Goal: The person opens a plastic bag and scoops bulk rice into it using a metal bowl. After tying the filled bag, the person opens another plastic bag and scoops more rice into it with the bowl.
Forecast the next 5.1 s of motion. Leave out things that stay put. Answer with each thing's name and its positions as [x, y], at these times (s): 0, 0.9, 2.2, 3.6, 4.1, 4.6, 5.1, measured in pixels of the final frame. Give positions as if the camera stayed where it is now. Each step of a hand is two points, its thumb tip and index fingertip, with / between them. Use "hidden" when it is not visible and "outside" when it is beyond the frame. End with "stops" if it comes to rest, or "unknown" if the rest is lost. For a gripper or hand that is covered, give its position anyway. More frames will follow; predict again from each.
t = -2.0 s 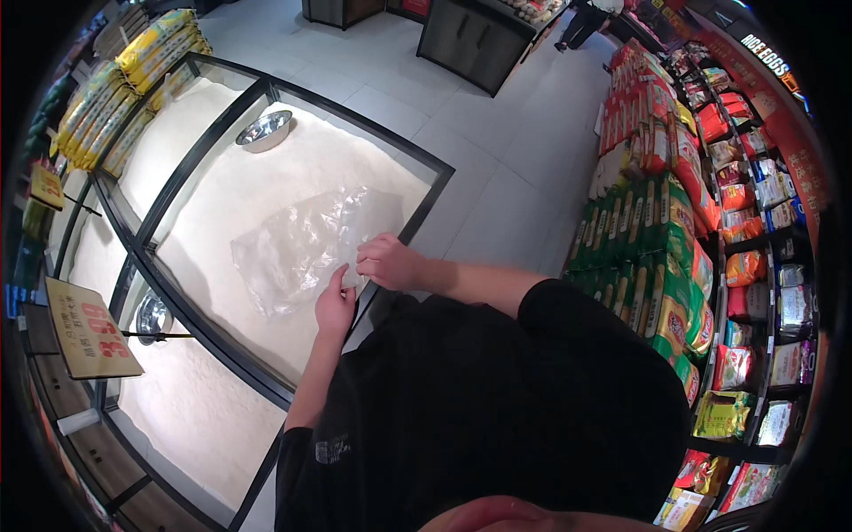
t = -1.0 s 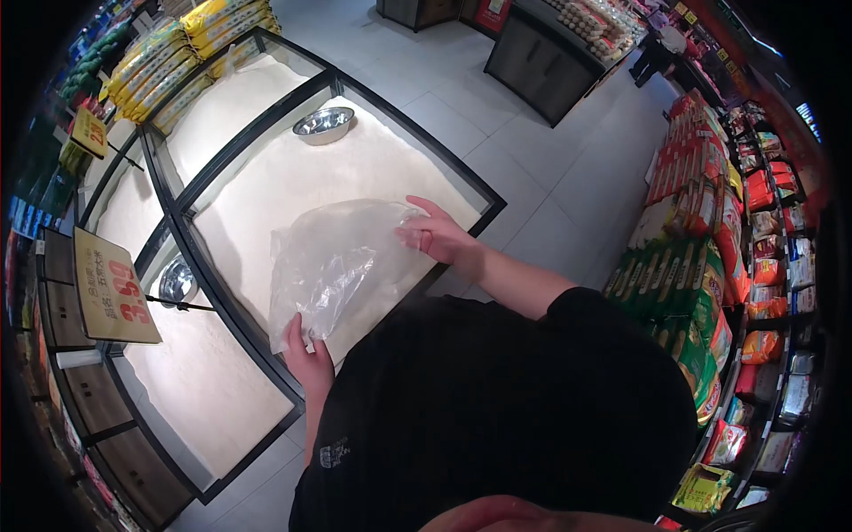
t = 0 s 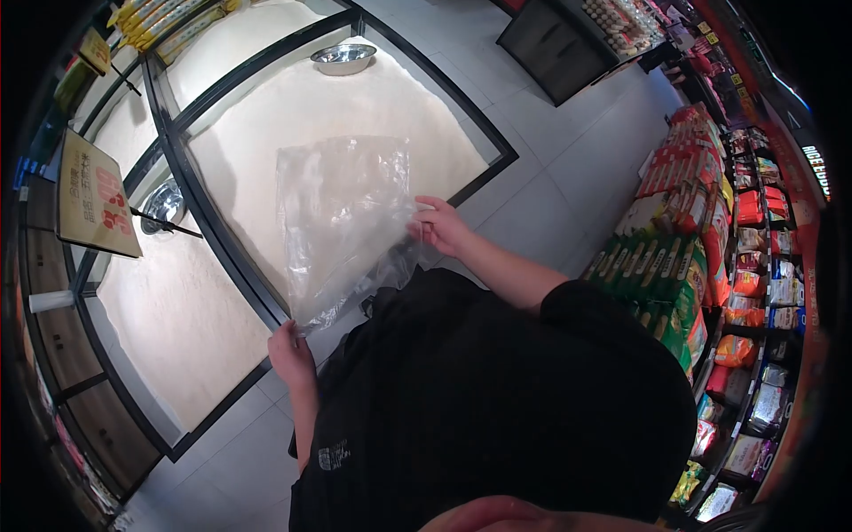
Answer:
clear plastic bag: [357, 266] [367, 249] [296, 277] [150, 455] [170, 495] [194, 458] [209, 396]
black shopping basket with blue handle: hidden [313, 419] [329, 460] [324, 482] [300, 475] stops
left hand: [297, 336]/[291, 323] [326, 337]/[320, 328] [345, 442]/[344, 447] [358, 495]/[367, 496] [287, 504]/[284, 500] [200, 474]/[178, 459] [206, 419]/[184, 404]
right hand: [416, 216]/[415, 201] [407, 191]/[402, 196] [245, 188]/[226, 166] [130, 437]/[114, 434] [204, 522]/[194, 518] [228, 495]/[215, 485] [242, 437]/[223, 430]

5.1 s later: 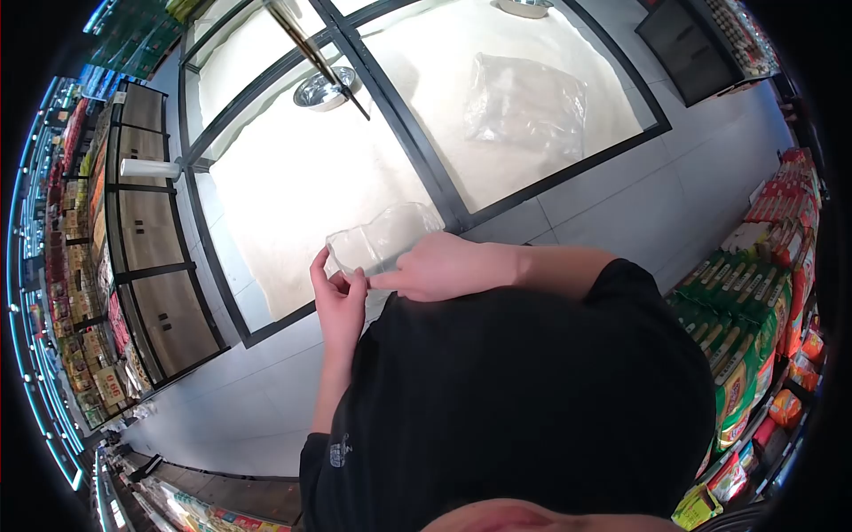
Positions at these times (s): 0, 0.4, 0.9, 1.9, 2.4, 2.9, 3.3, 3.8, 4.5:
clear plastic bag: [379, 239] [354, 241] [287, 305] [193, 319] [230, 308] [216, 307] [199, 298] [180, 276] [211, 261]
left hand: [360, 269]/[332, 250] [314, 286]/[289, 275] [254, 353]/[245, 350] [175, 312]/[170, 312] [206, 308]/[201, 311] [206, 319]/[202, 317] [186, 299]/[184, 302] [164, 291]/[161, 294] [187, 274]/[188, 280]
right hand: [409, 293]/[383, 283] [429, 249]/[402, 232] [397, 233]/[389, 226] [305, 264]/[300, 257] [254, 302]/[248, 289] [239, 280]/[216, 264] [208, 279]/[190, 256] [195, 257]/[179, 236] [326, 98]/[326, 110]

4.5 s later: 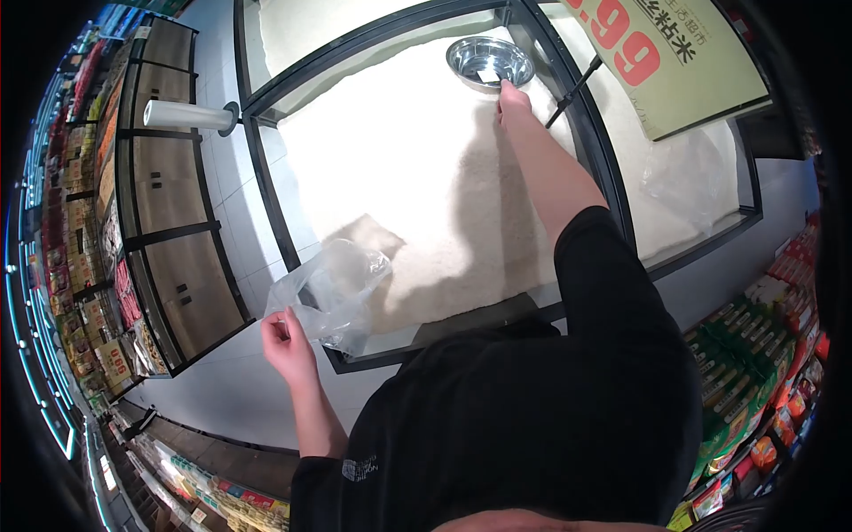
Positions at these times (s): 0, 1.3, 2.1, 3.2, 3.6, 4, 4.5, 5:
clear plastic bag: [330, 290] [333, 334] [372, 339] [464, 312] [494, 320] [454, 316] [429, 318] [424, 348]
metal bowl: [489, 63] [511, 261] [481, 287] [529, 269] [528, 253] [514, 274] [510, 261] [505, 251]
left hand: [287, 309]/[288, 318] [310, 337]/[310, 341] [342, 355]/[340, 361] [463, 280]/[454, 286] [496, 278]/[487, 280] [514, 297]/[510, 293] [505, 326]/[502, 331] [515, 329]/[515, 334]
right hand: [503, 81]/[500, 97] [545, 280]/[546, 274] [514, 276]/[490, 259] [574, 291]/[571, 252] [563, 283]/[562, 243] [549, 296]/[533, 270] [544, 290]/[518, 274] [555, 272]/[516, 263]

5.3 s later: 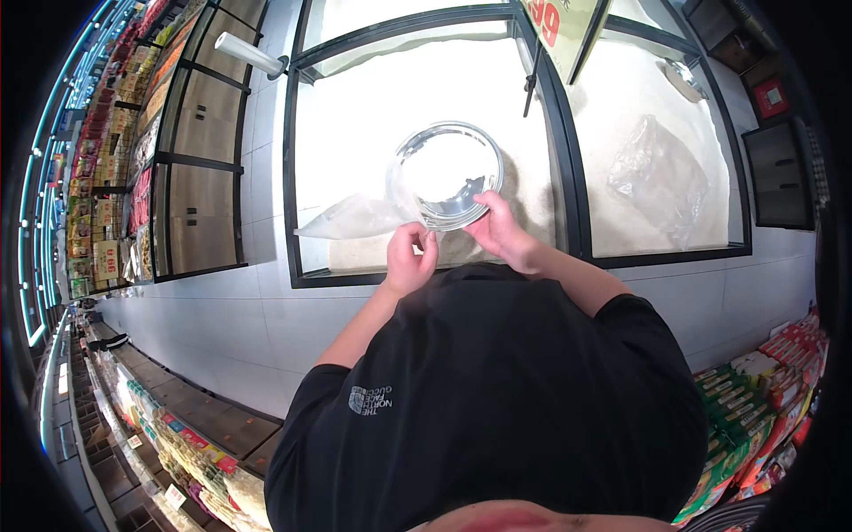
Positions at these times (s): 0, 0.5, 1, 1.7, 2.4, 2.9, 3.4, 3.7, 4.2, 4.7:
clear plastic bag: [362, 217] [376, 224] [410, 227] [427, 236] [414, 248] [375, 254] [321, 251] [327, 243] [313, 238] [330, 222]
metal bowl: [447, 174] [450, 176] [456, 178] [434, 185] [416, 201] [366, 185] [340, 200] [402, 188] [414, 223] [407, 231]
left hand: [431, 232]/[424, 231] [405, 194]/[383, 189] [400, 195]/[399, 194] [393, 226]/[391, 226] [381, 268]/[390, 244] [342, 269]/[343, 258] [284, 246]/[283, 241] [284, 247]/[282, 242] [294, 258]/[283, 237] [322, 242]/[328, 228]
right hand: [477, 194]/[461, 176] [476, 206]/[484, 174] [485, 204]/[501, 163] [483, 204]/[479, 165] [472, 223]/[463, 177] [412, 208]/[415, 162] [363, 215]/[362, 191] [431, 207]/[440, 173] [437, 231]/[429, 210] [431, 235]/[412, 213]

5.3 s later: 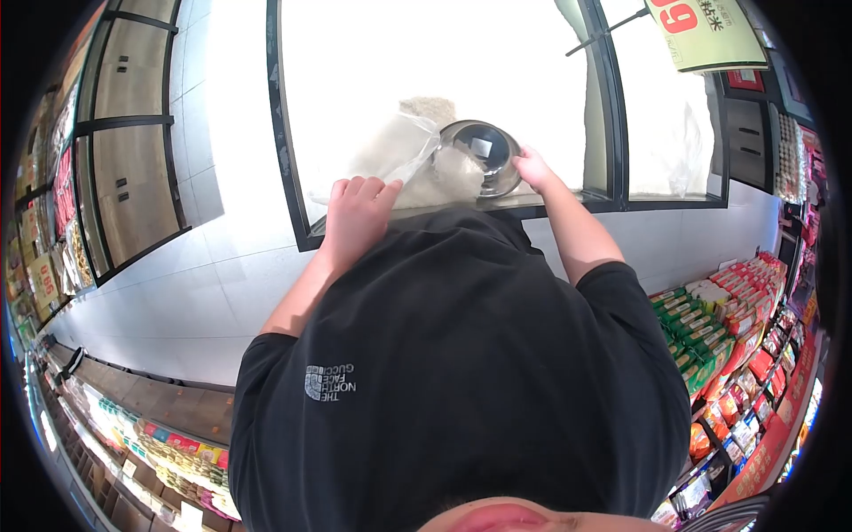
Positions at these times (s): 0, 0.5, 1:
clear plastic bag: [393, 153] [378, 160] [341, 189]
metal bowl: [477, 160] [500, 97] [402, 102]
left hand: [383, 200]/[397, 186] [393, 204]/[401, 197] [387, 210]/[390, 207]
right hand: [511, 159]/[502, 145] [530, 131]/[527, 122] [451, 131]/[444, 109]

